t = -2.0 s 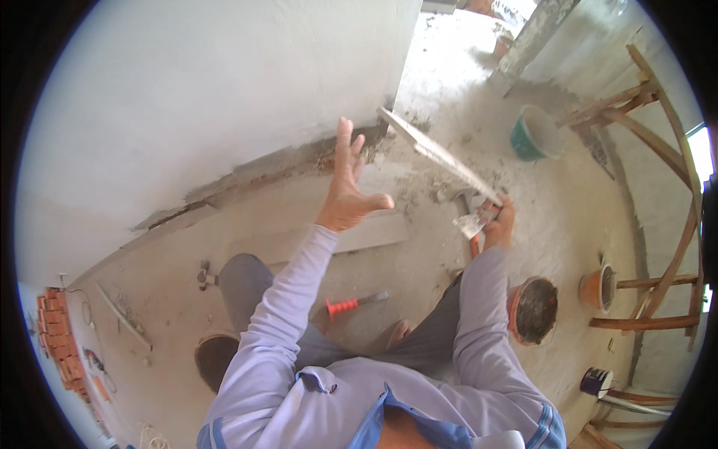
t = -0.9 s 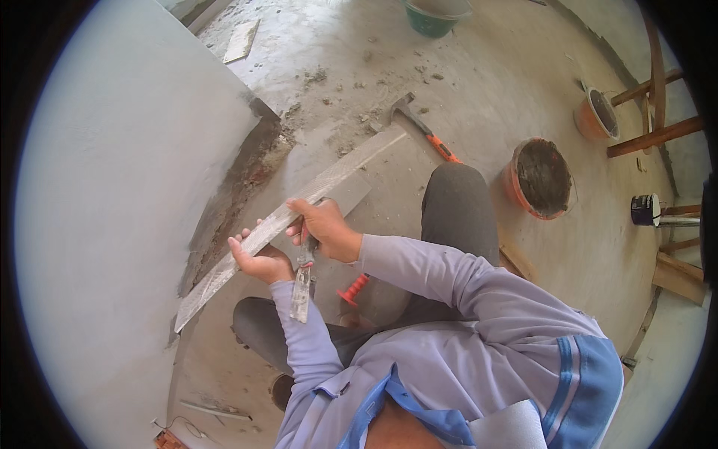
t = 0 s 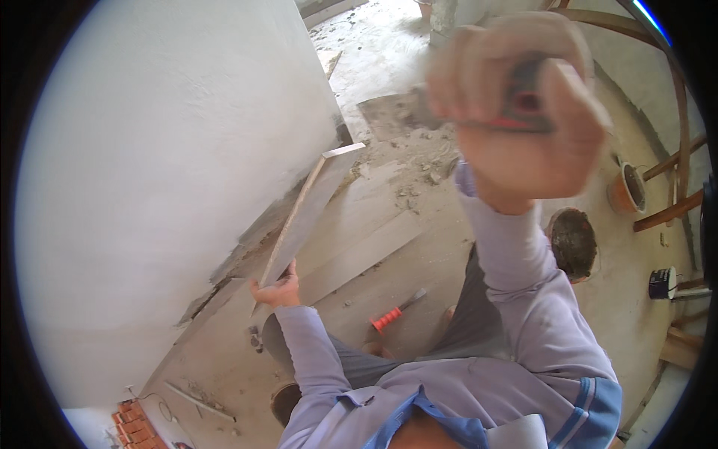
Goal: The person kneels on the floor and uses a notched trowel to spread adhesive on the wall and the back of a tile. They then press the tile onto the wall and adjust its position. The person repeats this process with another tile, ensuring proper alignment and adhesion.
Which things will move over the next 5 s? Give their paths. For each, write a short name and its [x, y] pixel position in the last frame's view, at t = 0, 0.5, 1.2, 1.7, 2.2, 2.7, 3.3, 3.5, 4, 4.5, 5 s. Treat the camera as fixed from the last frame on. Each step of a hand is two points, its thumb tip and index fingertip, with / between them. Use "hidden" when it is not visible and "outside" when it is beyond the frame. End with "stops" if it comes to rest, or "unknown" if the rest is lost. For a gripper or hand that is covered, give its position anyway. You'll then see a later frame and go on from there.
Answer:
long beige tile strip: [301, 219] [314, 149] [292, 238] [268, 280] [268, 279] [266, 280] [275, 286] [276, 278] [296, 250] [311, 230] [303, 236]
putty knife with red and black handle: [449, 107] [318, 163] [350, 190] [405, 183] [323, 247] [340, 246] [411, 235] [410, 257] [394, 273] stops
left hand: [249, 277]/[262, 261] [255, 272]/[267, 257] [238, 285]/[255, 276] [242, 273]/[239, 316] [252, 266]/[238, 315] [258, 266]/[244, 319] [258, 274]/[245, 310] [255, 273]/[255, 301] [277, 243]/[282, 268] [297, 230]/[292, 254] [286, 232]/[277, 261]
right hand: [531, 88]/[472, 72] [278, 243]/[276, 227] [459, 122]/[449, 118] [438, 188]/[428, 192] [348, 269]/[333, 248] [364, 263]/[355, 242] [411, 248]/[413, 229] [416, 275]/[420, 255] [362, 205]/[342, 187] [365, 189]/[360, 182] [356, 193]/[352, 182]

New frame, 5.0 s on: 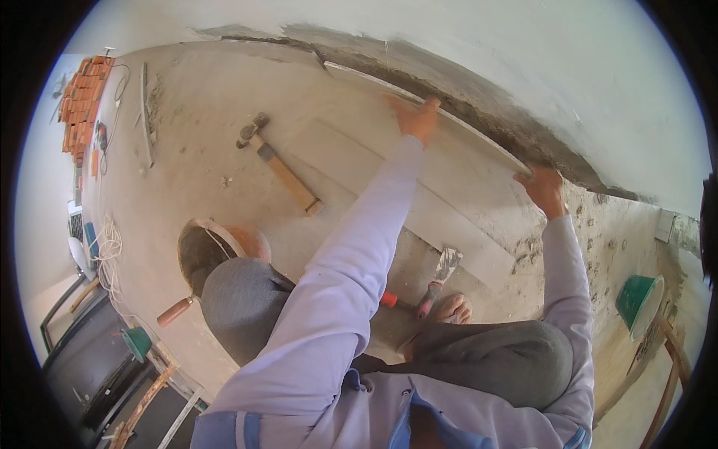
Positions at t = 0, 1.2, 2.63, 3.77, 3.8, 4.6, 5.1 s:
long beige tile strip: [440, 123] [446, 108] [444, 122] [431, 112] [430, 109] [441, 110] [449, 129]
left hand: [437, 99]/[384, 98] [427, 85]/[377, 81] [329, 85]/[312, 62] [301, 66]/[296, 50] [300, 65]/[295, 49] [313, 49]/[300, 47] [381, 72]/[378, 85]
right hand: [522, 181]/[531, 169] [550, 178]/[550, 180] [544, 182]/[550, 181] [538, 178]/[542, 174] [537, 178]/[540, 174] [534, 175]/[539, 169] [531, 191]/[536, 188]

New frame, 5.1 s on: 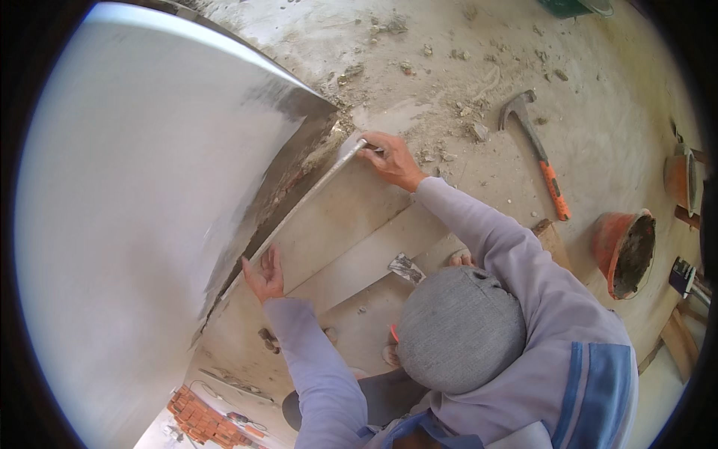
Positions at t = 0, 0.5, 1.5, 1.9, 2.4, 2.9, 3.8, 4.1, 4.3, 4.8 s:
long beige tile strip: [289, 224] [303, 248] hidden hidden hidden outside outside outside outside outside
left hand: [241, 259]/[256, 252] [276, 261]/[281, 255] unknown
right hand: [361, 151]/[361, 140] [422, 187]/[406, 171] unknown

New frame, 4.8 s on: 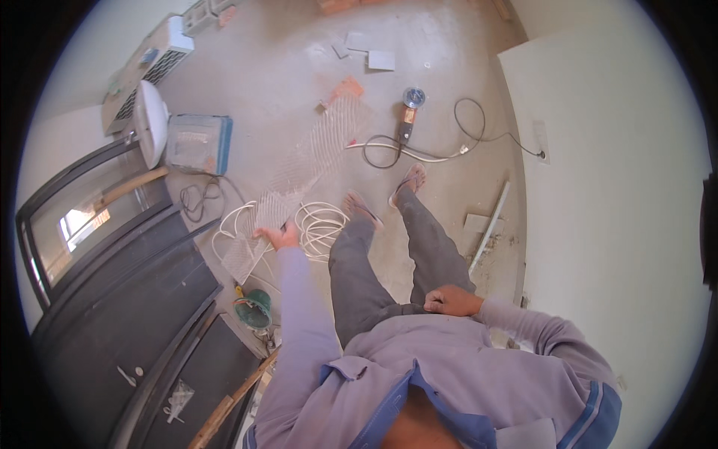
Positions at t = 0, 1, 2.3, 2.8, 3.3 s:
long beige tile strip: [294, 183] [355, 131] [357, 133] stops
corded angle grinder: [409, 114] [409, 114] [416, 114] [420, 122] [395, 97]
left hand: [252, 224]/[259, 209] [341, 146]/[343, 148] [336, 96]/[325, 89] [334, 94]/[325, 84] [339, 97]/[330, 88]
right hand: [426, 305]/[429, 306] [354, 114]/[359, 122] [413, 121]/[433, 122] [418, 125]/[426, 120] [404, 85]/[404, 81]

